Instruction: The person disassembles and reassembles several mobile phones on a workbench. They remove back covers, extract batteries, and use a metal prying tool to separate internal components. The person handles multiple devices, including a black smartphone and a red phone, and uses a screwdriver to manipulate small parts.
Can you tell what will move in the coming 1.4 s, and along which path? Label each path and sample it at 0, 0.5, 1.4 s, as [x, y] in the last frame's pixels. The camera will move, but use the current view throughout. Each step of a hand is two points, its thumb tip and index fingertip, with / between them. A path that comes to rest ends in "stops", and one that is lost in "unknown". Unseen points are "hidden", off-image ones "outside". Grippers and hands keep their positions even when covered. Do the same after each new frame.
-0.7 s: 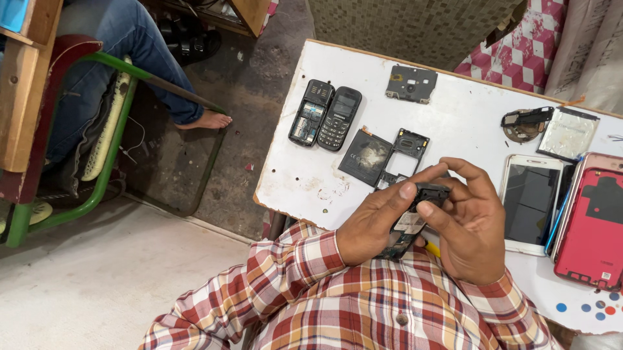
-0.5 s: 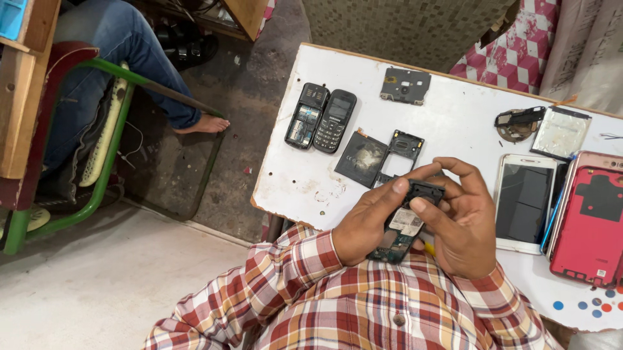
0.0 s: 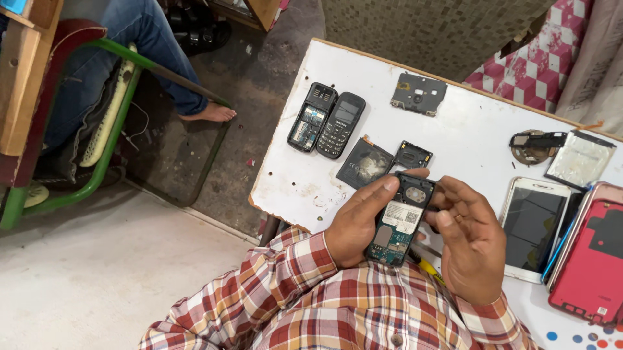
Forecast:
black phone with exposed circuit board: [400, 219] [406, 210] [428, 211]
left hand: [391, 177]/[426, 171] [393, 166]/[426, 163] [417, 209]/[418, 181]
right hand: [441, 213]/[445, 180] [424, 217]/[414, 200] [441, 213]/[432, 199]

